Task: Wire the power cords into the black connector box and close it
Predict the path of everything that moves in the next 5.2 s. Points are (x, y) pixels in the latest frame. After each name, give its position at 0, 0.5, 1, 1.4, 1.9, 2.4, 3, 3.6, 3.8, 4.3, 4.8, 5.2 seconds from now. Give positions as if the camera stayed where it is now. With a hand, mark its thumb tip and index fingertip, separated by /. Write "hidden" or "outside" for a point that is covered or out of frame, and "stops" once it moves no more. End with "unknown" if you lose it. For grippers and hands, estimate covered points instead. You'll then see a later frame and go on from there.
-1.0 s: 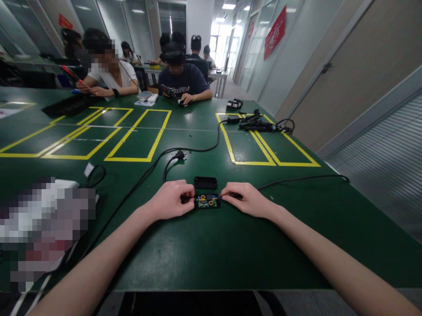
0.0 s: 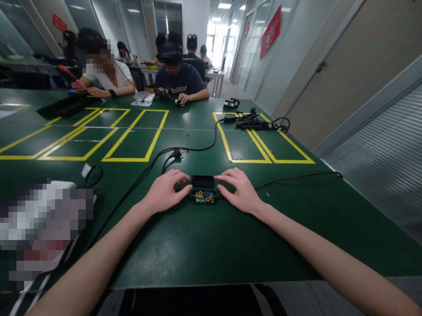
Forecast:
black connector box base: (204, 200) (204, 200) (204, 200) (204, 200) (206, 203) (204, 197) (208, 200) (207, 201) (207, 199) (207, 201) (211, 199) (216, 200)
black connector box lid: (202, 181) (204, 183) (204, 185) (205, 187) (206, 197) (204, 193) (207, 197) (207, 198) (207, 196) (207, 198) (211, 195) (216, 197)
left hand: (190, 188)/(189, 185) (193, 190)/(200, 186) (190, 190)/(197, 179) (185, 182)/(196, 178) (198, 208)/(204, 195) (200, 200)/(203, 192) (206, 205)/(205, 195) (205, 204)/(211, 194) (205, 203)/(210, 189) (205, 205)/(210, 192) (206, 201)/(212, 190) (206, 201)/(215, 193)
right hand: (217, 186)/(214, 183) (213, 187)/(213, 180) (214, 189)/(210, 181) (213, 195)/(210, 189) (214, 209)/(209, 197) (208, 200)/(205, 192) (211, 204)/(206, 195) (212, 202)/(207, 194) (211, 201)/(208, 193) (210, 203)/(207, 196) (212, 201)/(210, 194) (213, 212)/(215, 197)

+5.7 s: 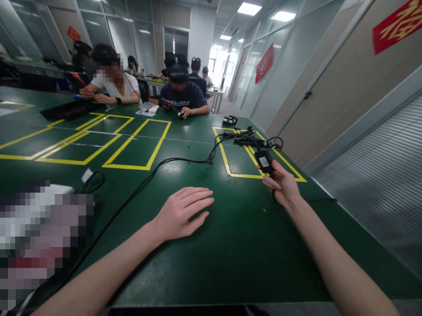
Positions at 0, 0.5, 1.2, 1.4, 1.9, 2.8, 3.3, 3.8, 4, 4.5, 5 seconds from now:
black connector box base: (264, 162) (273, 173) (279, 174) (281, 174) (281, 177) (227, 191) (213, 236) stops
black connector box lid: (264, 162) (273, 171) (282, 169) (283, 170) (283, 172) (233, 182) (208, 198) stops
green circuit board with black power cords: hidden hidden (277, 173) (279, 173) (281, 174) (231, 187) (213, 216) (209, 215) (208, 215) (205, 207) (208, 215)
left hand: (205, 212)/(218, 203) (209, 216)/(215, 211) (208, 221)/(213, 218) (208, 221)/(212, 219) (207, 224)/(211, 221) (206, 217)/(213, 208) (205, 229)/(212, 205) (200, 213)/(204, 209) (201, 214)/(202, 210) (198, 203)/(198, 202) (191, 216)/(195, 218)
right hand: (271, 160)/(268, 168) (268, 173)/(274, 174) (281, 173)/(283, 172) (285, 174)/(287, 174) (277, 174)/(288, 170) (229, 193)/(228, 184) (216, 224)/(206, 214) (213, 227)/(206, 207) (212, 222)/(210, 211) (213, 208)/(211, 198) (221, 214)/(220, 217)

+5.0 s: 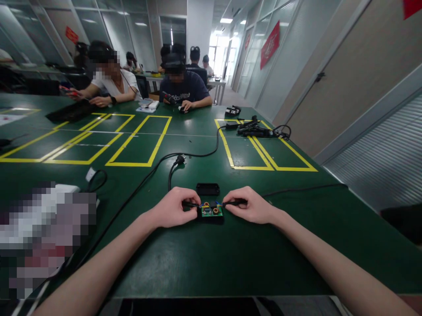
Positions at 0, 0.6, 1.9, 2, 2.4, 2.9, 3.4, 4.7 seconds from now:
black connector box base: (211, 219) (208, 214) (208, 212) (208, 212) (208, 212) (208, 212) (208, 212) (209, 209)
black connector box lid: (208, 189) (208, 189) (208, 189) (206, 189) (207, 196) (208, 194) (208, 195) (206, 204)
left hand: (194, 210)/(198, 212) (191, 211)/(195, 212) (203, 216)/(203, 189) (202, 220)/(204, 192) (201, 219)/(203, 202) (201, 216)/(200, 200) (199, 216)/(201, 196) (202, 210)/(204, 205)
right hand: (224, 208)/(223, 211) (220, 208)/(217, 208) (219, 193)/(215, 187) (218, 195)/(215, 186) (217, 200)/(218, 192) (217, 198)/(214, 190) (218, 198)/(215, 191) (214, 209)/(209, 201)

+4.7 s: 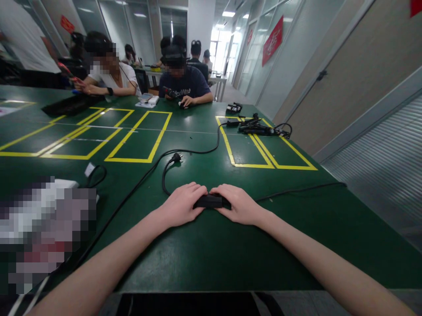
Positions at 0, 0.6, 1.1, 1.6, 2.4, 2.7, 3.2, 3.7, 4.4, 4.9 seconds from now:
black connector box base: (210, 205) (211, 208) (211, 205) (210, 206) (213, 206) (219, 208) (265, 170) (298, 157) (285, 162) (286, 162)
black connector box lid: (210, 200) (211, 204) (211, 202) (210, 203) (213, 202) (219, 206) (265, 170) (298, 156) (285, 160) (286, 161)
left hand: (202, 206)/(204, 202) (209, 211)/(208, 203) (207, 210)/(210, 200) (208, 211)/(211, 201) (206, 207)/(210, 197) (208, 210)/(215, 201) (210, 202)/(218, 182) (212, 207)/(220, 196) (212, 216)/(219, 208) (213, 219)/(220, 211)
right hand: (215, 206)/(210, 198) (212, 212)/(210, 205) (212, 209)/(210, 200) (213, 209)/(209, 200) (215, 211)/(214, 201) (219, 220)/(224, 206) (272, 172)/(267, 170) (284, 157)/(299, 159) (279, 166)/(287, 166) (281, 165)/(288, 165)

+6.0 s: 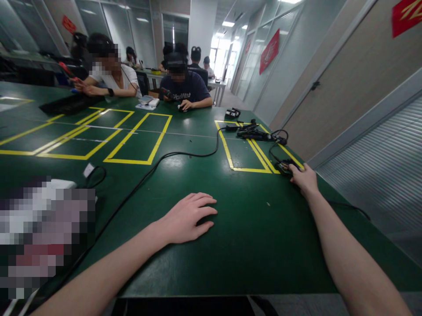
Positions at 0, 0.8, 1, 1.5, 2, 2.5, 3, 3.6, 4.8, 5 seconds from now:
black connector box base: hidden hidden (262, 170) (209, 247) (209, 247) (212, 230) (212, 228) (212, 228) (211, 225) (212, 224)
black connector box lid: hidden hidden (266, 167) (208, 215) (212, 194) stops
green circuit board with black power cords: hidden hidden (267, 168) (210, 230) (209, 216) (209, 214) (207, 211) (206, 209) (209, 222) (210, 221)
left hand: (212, 223)/(218, 216) (212, 224)/(218, 218) (212, 225)/(217, 217) (217, 242)/(218, 210) (214, 230)/(220, 193) (197, 213)/(207, 201) (194, 210)/(203, 202) (197, 207)/(198, 207) (200, 229)/(196, 224) (200, 231)/(195, 224)

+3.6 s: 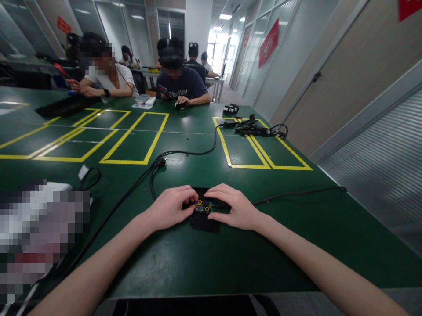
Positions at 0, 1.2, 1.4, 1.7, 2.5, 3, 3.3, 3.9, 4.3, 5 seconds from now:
black connector box lid: (201, 192) (201, 192) (201, 192) (201, 192) (201, 192) (201, 192) (205, 196) (207, 195) (207, 200) (209, 213)
green circuit board with black power cords: (203, 207) (206, 220) (207, 219) (206, 221) (205, 216) (205, 215) (206, 215) (206, 215) (206, 215) hidden
left hand: (194, 206)/(195, 206) (196, 228)/(193, 223) (197, 230)/(192, 223) (198, 229)/(191, 222) (192, 219)/(192, 218) (195, 216)/(198, 211) (196, 203)/(199, 197) (193, 199)/(198, 191) (195, 207)/(200, 201) (204, 215)/(204, 210)
right hand: (208, 216)/(204, 200) (218, 224)/(222, 223) (217, 224)/(218, 219) (216, 226)/(215, 221) (217, 219)/(217, 220) (213, 200)/(208, 190) (211, 202)/(210, 194) (216, 200)/(213, 191) (218, 205)/(213, 197) (219, 216)/(214, 212)

